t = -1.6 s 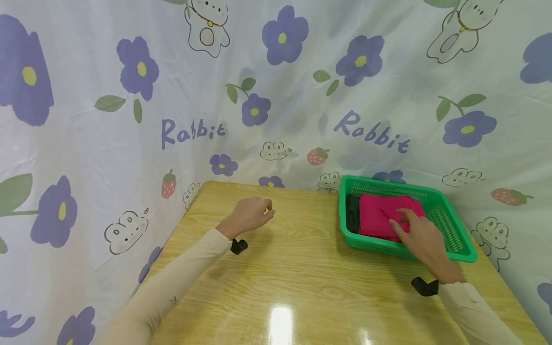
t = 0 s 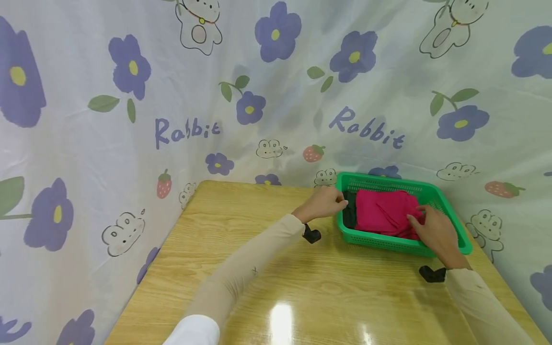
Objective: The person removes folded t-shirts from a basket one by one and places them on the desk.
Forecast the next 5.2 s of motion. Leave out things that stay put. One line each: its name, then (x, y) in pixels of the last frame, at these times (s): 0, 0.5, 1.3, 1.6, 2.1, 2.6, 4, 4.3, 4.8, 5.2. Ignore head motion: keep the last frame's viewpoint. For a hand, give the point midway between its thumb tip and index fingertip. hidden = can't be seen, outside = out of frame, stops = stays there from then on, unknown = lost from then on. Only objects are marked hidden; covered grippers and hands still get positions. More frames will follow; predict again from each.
left hand: (333, 208) (355, 206) (360, 203) (359, 200) (364, 200) (368, 201) stops

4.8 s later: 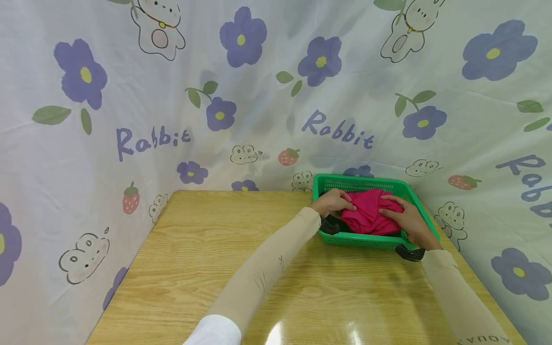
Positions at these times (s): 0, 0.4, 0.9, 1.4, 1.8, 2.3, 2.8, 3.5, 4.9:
folded pink t-shirt: (369, 211) (367, 210) (364, 208) (355, 205) (343, 203) (334, 207) (314, 202) (285, 206) (244, 220)
left hand: (347, 206) (345, 204) (341, 200) (332, 197) (319, 197) (308, 201) (289, 198) (262, 203) (220, 218)
right hand: (374, 203) (375, 202) (372, 200) (364, 198) (352, 197) (342, 200) (324, 197) (294, 200) (252, 216)

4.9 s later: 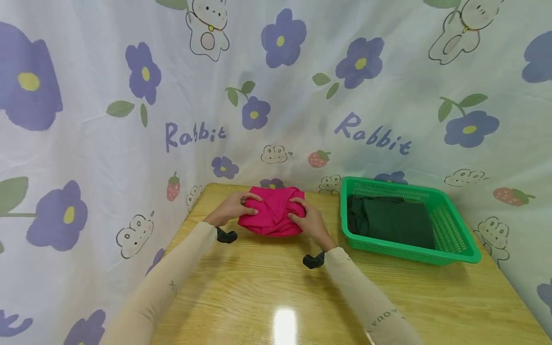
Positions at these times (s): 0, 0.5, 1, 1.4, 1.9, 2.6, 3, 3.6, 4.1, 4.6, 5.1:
folded pink t-shirt: (273, 211) (261, 217) (251, 218) (244, 218) (239, 217) stops
left hand: (250, 207) (237, 213) (226, 213) (218, 214) (213, 214) (208, 216) (214, 209) (247, 204) (281, 201) (311, 199) (337, 200)
right hand: (280, 209) (265, 214) (255, 215) (250, 218) (244, 217) (247, 217) (256, 209) (276, 201) (301, 195) (325, 193) (350, 195)

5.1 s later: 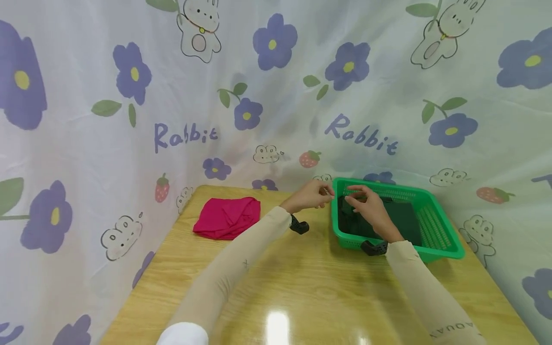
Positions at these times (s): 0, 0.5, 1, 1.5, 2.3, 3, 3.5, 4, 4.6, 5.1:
left hand: (326, 198) (346, 202) (359, 209) (360, 210) (360, 217) (361, 213) (364, 211) (363, 210) (364, 207) (362, 204)
right hand: (339, 193) (365, 198) (388, 207) (399, 213) (405, 221) (404, 218) (393, 218) (395, 218) unknown

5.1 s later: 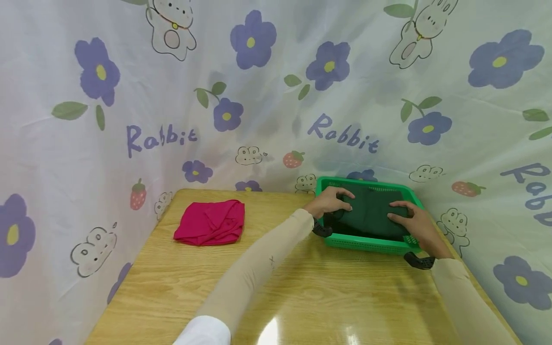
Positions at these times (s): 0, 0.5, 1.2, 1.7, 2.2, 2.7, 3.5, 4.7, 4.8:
folded dark green t-shirt: (371, 212) (366, 207) (352, 202) (338, 199) (324, 198) (308, 196) (288, 203) (269, 215) (269, 215)
left hand: (346, 203) (340, 200) (326, 196) (311, 195) (297, 196) (284, 195) (263, 200) (250, 212) (250, 213)
right hand: (382, 210) (378, 205) (365, 201) (351, 198) (338, 198) (323, 196) (300, 199) (278, 211) (277, 212)

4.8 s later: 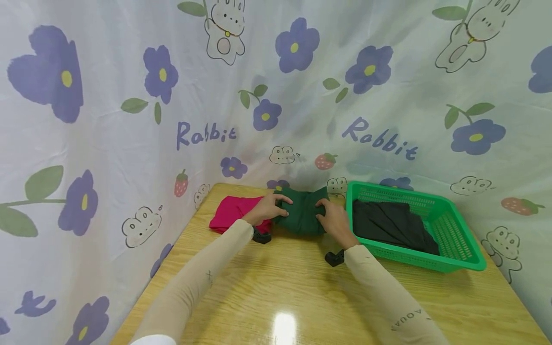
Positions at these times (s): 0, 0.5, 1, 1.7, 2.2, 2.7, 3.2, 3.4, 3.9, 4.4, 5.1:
left hand: (281, 210) (282, 214) (279, 217) (278, 217) (279, 208) (298, 203) (327, 202) (340, 205) (362, 214) (376, 222) (375, 219)
right hand: (307, 211) (309, 216) (315, 217) (318, 221) (308, 216) (319, 204) (344, 204) (353, 206) (379, 211) (401, 220) (415, 229)

